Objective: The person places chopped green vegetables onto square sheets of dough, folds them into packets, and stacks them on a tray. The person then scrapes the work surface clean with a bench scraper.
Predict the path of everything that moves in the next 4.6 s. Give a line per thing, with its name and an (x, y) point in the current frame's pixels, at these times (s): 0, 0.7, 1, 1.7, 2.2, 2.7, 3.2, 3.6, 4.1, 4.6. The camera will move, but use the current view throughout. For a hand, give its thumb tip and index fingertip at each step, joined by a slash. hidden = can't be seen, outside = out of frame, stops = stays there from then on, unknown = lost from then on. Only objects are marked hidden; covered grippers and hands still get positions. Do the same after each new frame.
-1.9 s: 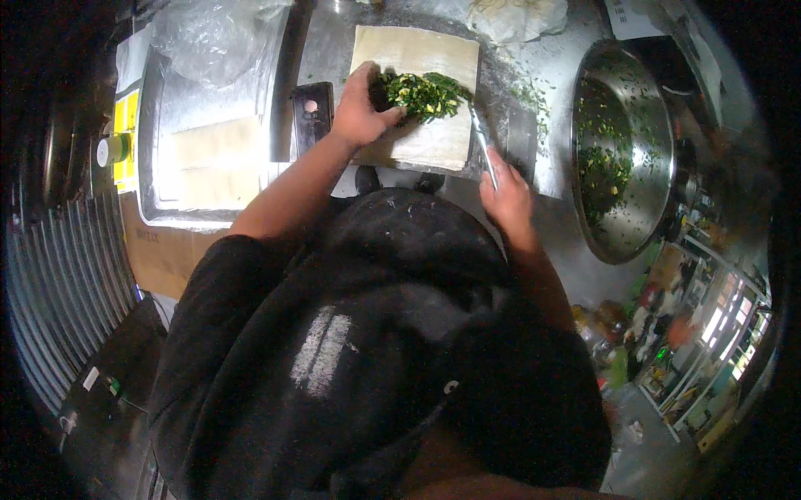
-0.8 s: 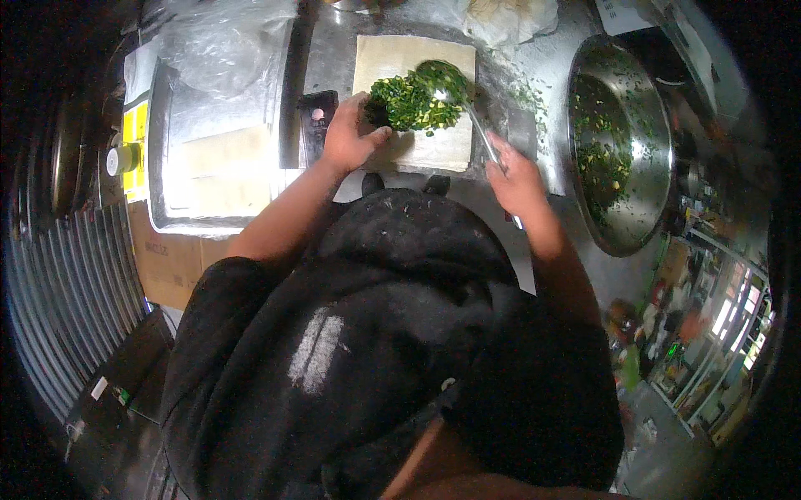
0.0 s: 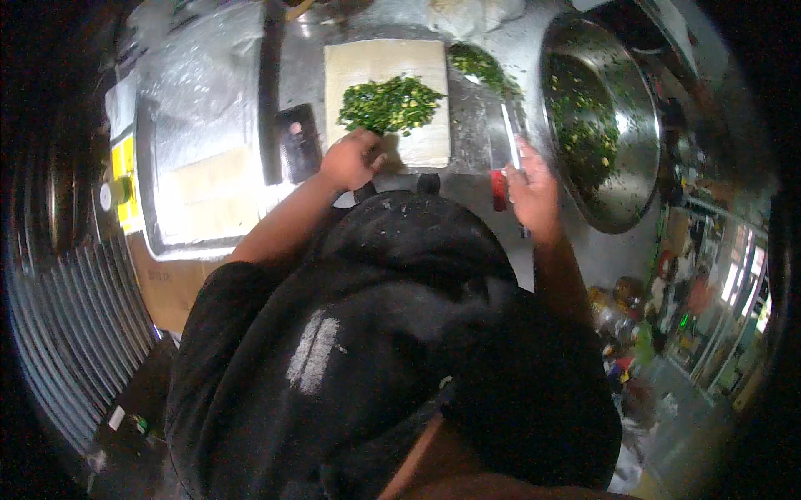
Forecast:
metal ladle: (503, 105) (569, 173) (584, 173) (563, 167) (580, 145) (443, 118) (453, 111) (395, 130) (436, 87) (443, 111)
left hand: (381, 159)/(376, 145) (372, 154)/(366, 145) (371, 150)/(363, 145) (373, 151)/(365, 141) (379, 152)/(371, 143) (371, 152)/(362, 144) (355, 127)/(331, 102) (367, 121)/(336, 93) (373, 152)/(371, 129) (370, 163)/(365, 145)
right hand: (511, 168)/(517, 140) (580, 200)/(578, 188) (598, 196)/(589, 182) (574, 177)/(571, 167) (601, 195)/(592, 174) (466, 166)/(461, 136) (477, 163)/(475, 137) (433, 159)/(423, 142) (461, 137)/(456, 107) (473, 171)/(470, 138)

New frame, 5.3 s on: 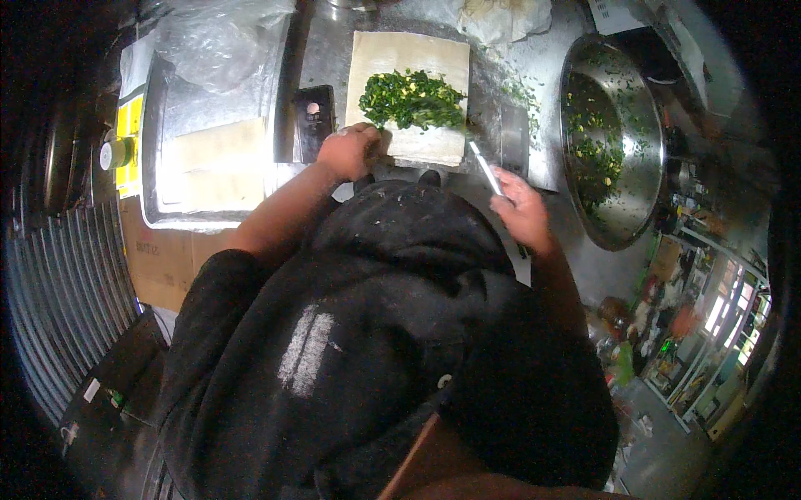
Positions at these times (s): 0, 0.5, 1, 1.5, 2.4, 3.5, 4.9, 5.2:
metal ladle: (472, 144) (583, 201) (585, 195) (587, 185) stops
square dough sheet: (408, 97) (408, 97) (408, 97) (408, 92) stops
left hand: (376, 153)/(376, 141) (377, 157)/(378, 144) (382, 154)/(378, 139) (374, 116)/(371, 110) (413, 131)/(414, 91) (410, 129)/(410, 81) (373, 43)/(374, 37) (367, 78)/(368, 68)
right hand: (497, 197)/(493, 168) (580, 226)/(592, 208) (589, 196)/(595, 185) (446, 140)/(452, 125) (415, 130)/(418, 92) (416, 119)/(424, 78) (441, 51)/(439, 37) (451, 82)/(450, 71)

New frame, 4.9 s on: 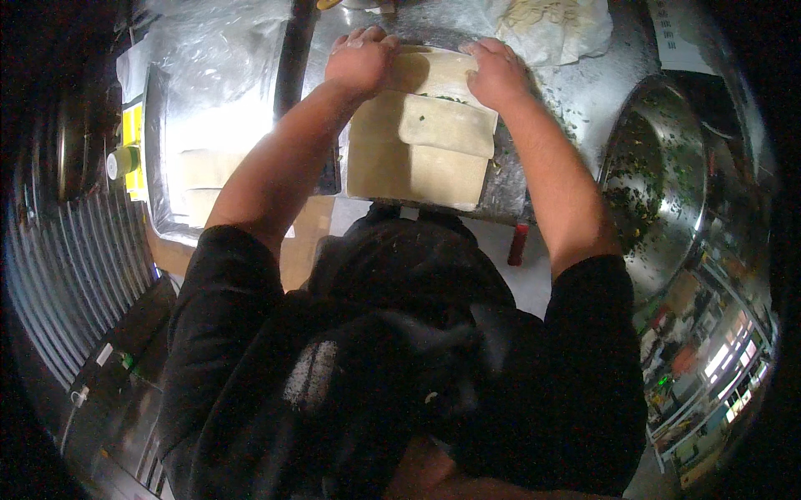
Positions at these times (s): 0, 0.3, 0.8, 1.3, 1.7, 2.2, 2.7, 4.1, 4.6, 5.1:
square dough sheet: (428, 106) (424, 119) (423, 122) (428, 120) (433, 118) (442, 132) (390, 194) (216, 121) stops
left hand: (388, 56)/(391, 48) (375, 104)/(376, 93) (425, 191)/(439, 144) (393, 119)/(390, 82) (383, 124)/(373, 93) (384, 130)/(371, 112) (337, 194)/(351, 177) (306, 143)/(316, 130) (495, 174)/(513, 159) (454, 169)/(450, 149)
right hand: (471, 67)/(471, 50) (478, 112)/(478, 99) (447, 178)/(448, 147) (475, 130)/(490, 102) (475, 131)/(487, 118) (485, 136)/(493, 121) (450, 179)/(426, 167) (465, 204)/(474, 185) (457, 191)/(461, 179) (459, 190)/(459, 186)

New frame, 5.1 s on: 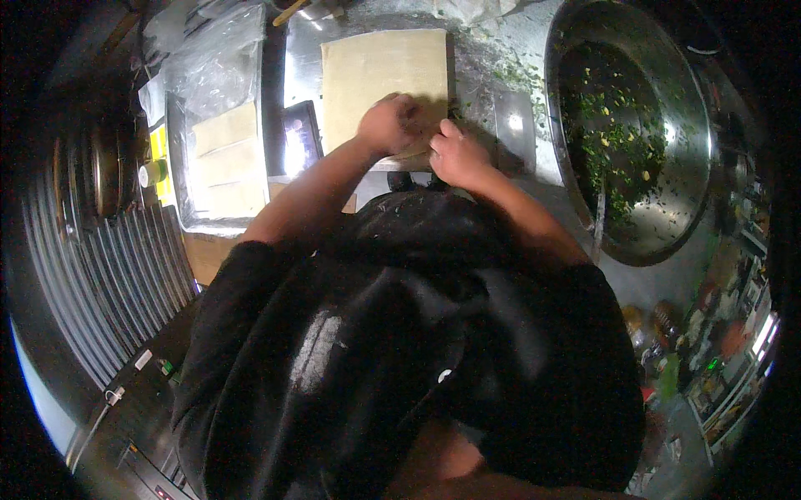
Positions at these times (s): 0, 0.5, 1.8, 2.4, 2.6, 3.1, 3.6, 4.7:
metal ladle: (602, 200) (602, 200) (602, 200) (602, 200) (604, 201) (675, 171) (638, 231) (599, 189)
square dough sheet: (386, 92) (386, 86) (364, 39) (393, 92) stops
left hand: (422, 130)/(415, 114) (342, 116)/(338, 109) (282, 46)/(290, 45) (357, 156)/(354, 142) (384, 153)/(385, 144) (374, 131)/(375, 134) (374, 121)/(374, 124) (376, 124)/(378, 127)
right hand: (437, 152)/(437, 150) (433, 102)/(443, 86) (460, 19)/(459, 19) (551, 170)/(558, 155) (601, 224)/(613, 211) (665, 191)/(671, 175) (643, 259)/(645, 244) (607, 210)/(597, 193)

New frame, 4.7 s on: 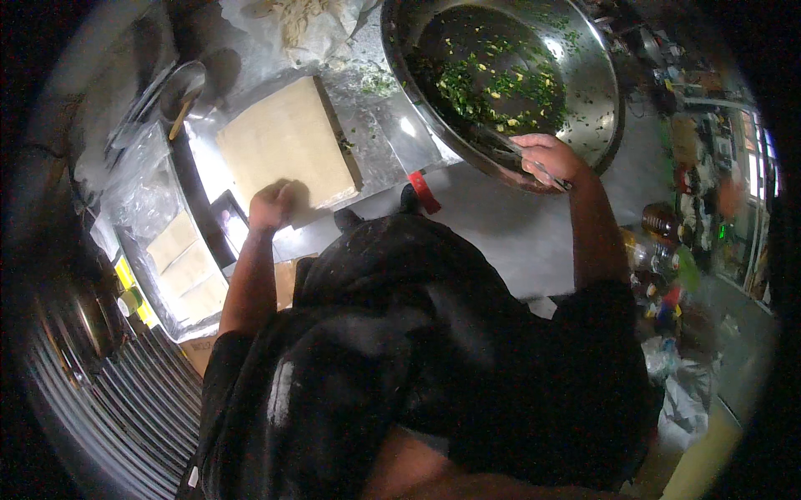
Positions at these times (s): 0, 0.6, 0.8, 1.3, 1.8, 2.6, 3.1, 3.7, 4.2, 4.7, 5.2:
metal ladle: (503, 140) (502, 121) (499, 118) (494, 124) (484, 93) (320, 148) (338, 132) (342, 130) (330, 146) (336, 154) (299, 140)
portion of chopped greens: hidden (473, 75) (476, 69) (474, 71) (458, 41) (307, 126) (324, 135) (319, 135) stops
left hand: (288, 185)/(293, 186) (293, 189)/(300, 193) (296, 195)/(293, 195) (286, 200)/(285, 199) (285, 197)/(288, 198) (291, 161)/(245, 143) (295, 166)/(265, 142) (280, 173)/(249, 155) (276, 179)/(241, 164) (277, 172)/(244, 155) (276, 176)/(249, 158)
right hand: (524, 154)/(508, 145) (522, 143)/(512, 133) (516, 146)/(511, 133) (511, 146)/(505, 147) (517, 141)/(506, 117) (355, 180)/(342, 158) (381, 180)/(362, 153) (380, 187)/(365, 158) (354, 188)/(349, 165) (356, 191)/(348, 168) (343, 181)/(318, 158)

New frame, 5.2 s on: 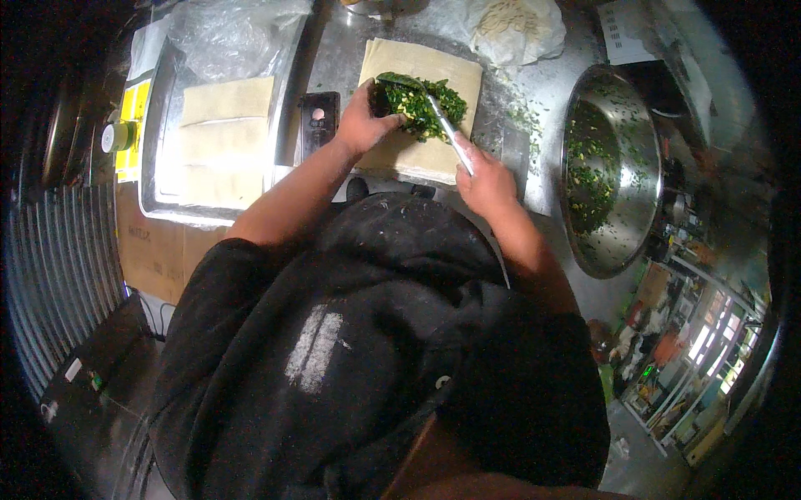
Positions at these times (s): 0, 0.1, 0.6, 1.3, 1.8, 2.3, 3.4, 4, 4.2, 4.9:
metal ladle: (434, 105) (452, 100) (454, 110) (451, 146) (590, 217) stops
left hand: (402, 119)/(378, 83) (400, 118)/(376, 84) (396, 120)/(373, 83) (383, 163)/(383, 143) (382, 166)/(386, 141) (382, 164)/(385, 143) (420, 140)/(423, 100) (390, 63)/(391, 46) (389, 53)/(391, 43) (372, 101)/(373, 94)
right hand: (462, 168)/(457, 135) (472, 161)/(471, 128) (478, 174)/(475, 145) (487, 210)/(484, 180) (583, 239)/(592, 224) (475, 184)/(479, 166) (445, 111)/(455, 89) (457, 75)/(461, 57) (455, 71)/(456, 58) (463, 119)/(461, 111)

